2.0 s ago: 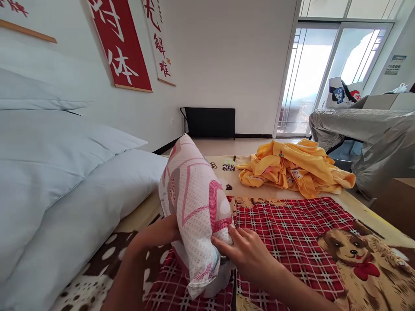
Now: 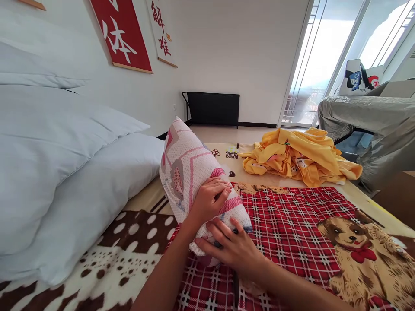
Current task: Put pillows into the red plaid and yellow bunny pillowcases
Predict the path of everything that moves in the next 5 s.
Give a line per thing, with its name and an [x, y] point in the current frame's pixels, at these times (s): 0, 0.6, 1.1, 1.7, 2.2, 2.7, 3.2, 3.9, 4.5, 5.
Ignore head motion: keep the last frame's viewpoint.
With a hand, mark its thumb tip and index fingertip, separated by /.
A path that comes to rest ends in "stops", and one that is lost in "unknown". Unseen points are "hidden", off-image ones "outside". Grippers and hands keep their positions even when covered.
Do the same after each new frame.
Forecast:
pink and grey patterned pillow: [196, 183] [213, 175] [213, 175] [212, 174] [211, 175] [213, 174] [213, 176] [217, 173] [220, 172] [221, 170]
left hand: [229, 189]/[233, 193] [239, 230]/[245, 192] [214, 203]/[240, 184] [208, 201]/[234, 185] [219, 206]/[227, 198] [217, 204]/[227, 188] [216, 197]/[234, 184] [215, 192]/[243, 175] [232, 190]/[239, 180] [244, 178]/[245, 180]
right hand: [215, 249]/[199, 242] [247, 211]/[238, 198] [252, 210]/[243, 201] [235, 217]/[230, 223] [238, 215]/[232, 219] [243, 211]/[234, 213] [235, 220]/[230, 225] [239, 215]/[234, 218] [249, 209]/[243, 209] [261, 196]/[260, 195]

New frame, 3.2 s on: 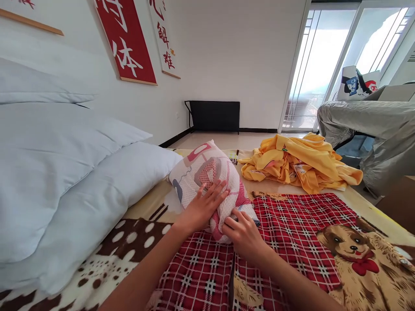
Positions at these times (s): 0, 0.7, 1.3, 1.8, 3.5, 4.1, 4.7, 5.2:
pink and grey patterned pillow: [209, 184] [214, 181] [217, 180] [218, 178] [223, 175] [190, 187] [120, 213] [129, 229]
left hand: [213, 205]/[231, 192] [212, 200]/[239, 183] [229, 198]/[237, 188] [242, 185]/[243, 187] [246, 180]/[242, 185] unknown
right hand: [231, 229]/[226, 233] [235, 223]/[230, 227] [246, 217]/[240, 217] [258, 204]/[256, 202] [264, 192]/[266, 179] [264, 199]/[261, 202] [237, 240]/[236, 236] [249, 228]/[246, 227]

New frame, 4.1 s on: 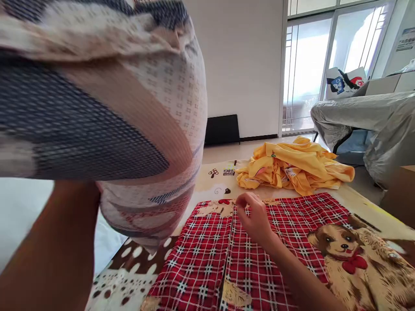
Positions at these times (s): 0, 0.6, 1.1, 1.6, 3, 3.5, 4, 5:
pink and grey patterned pillow: [180, 201] [121, 228] [131, 242] [149, 234] [164, 228] [163, 240] [166, 240] [173, 240]
red plaid pillowcase with puppy print: [282, 246] [283, 243] [282, 247] [289, 249] [291, 252] [295, 252] [299, 253] [293, 252]
right hand: [239, 205]/[237, 208] [229, 248]/[230, 244] [239, 235]/[238, 234] [246, 222]/[244, 223] [239, 198]/[245, 209] [238, 203]/[242, 215] [242, 199]/[245, 210] [230, 212]/[237, 222]

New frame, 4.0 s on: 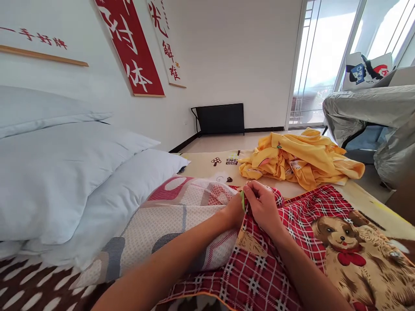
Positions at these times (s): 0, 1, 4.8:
pink and grey patterned pillow: [167, 221] [174, 221] [182, 207]
right hand: [244, 186]/[247, 198] [231, 199]/[238, 209] [231, 217]/[223, 201]

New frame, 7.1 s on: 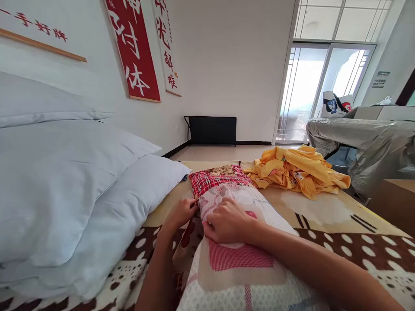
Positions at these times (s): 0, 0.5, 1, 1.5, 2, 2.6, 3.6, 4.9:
pink and grey patterned pillow: [240, 240] [240, 248] [235, 237] [229, 231] [226, 232] [235, 230] [232, 243] [241, 233]
red plaid pillowcase with puppy print: [217, 179] [214, 183] [221, 179] [229, 178] [226, 179] [223, 181] [225, 182] [220, 181]
left hand: [198, 205]/[196, 212] [192, 215]/[186, 223] [200, 192]/[201, 188] [211, 190]/[213, 190] [223, 195]/[225, 198] [217, 203]/[218, 204] [246, 211]/[250, 214] [203, 192]/[205, 193]
right hand: [204, 227]/[215, 229] [239, 197]/[241, 195] [263, 212]/[254, 197] [256, 245]/[238, 207] [258, 240]/[239, 207] [255, 212]/[247, 212] [256, 239]/[236, 216] [233, 266]/[223, 237]

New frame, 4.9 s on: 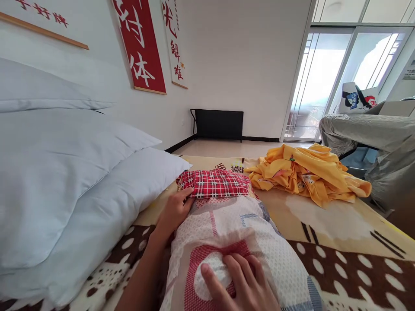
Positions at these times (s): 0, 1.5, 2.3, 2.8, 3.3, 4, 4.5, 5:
pink and grey patterned pillow: [233, 251] [226, 249] [209, 246] [210, 249] [214, 261] [208, 264] [230, 246] [243, 243]
red plaid pillowcase with puppy print: [214, 184] [210, 181] [214, 175] [214, 176] [210, 185] [211, 191] [215, 182] [217, 183]
left hand: [193, 196]/[197, 196] [203, 199]/[207, 194] [203, 197]/[204, 200] [183, 209]/[199, 184] [206, 225]/[219, 224] [231, 240]/[235, 252] [190, 199]/[198, 196] [209, 202]/[217, 201]
right hand: [219, 295]/[207, 260] [248, 243]/[243, 227] [251, 275]/[230, 234] [222, 295]/[218, 278] [210, 301]/[228, 294] [236, 263]/[221, 255] [268, 227]/[249, 205] [208, 301]/[199, 286]

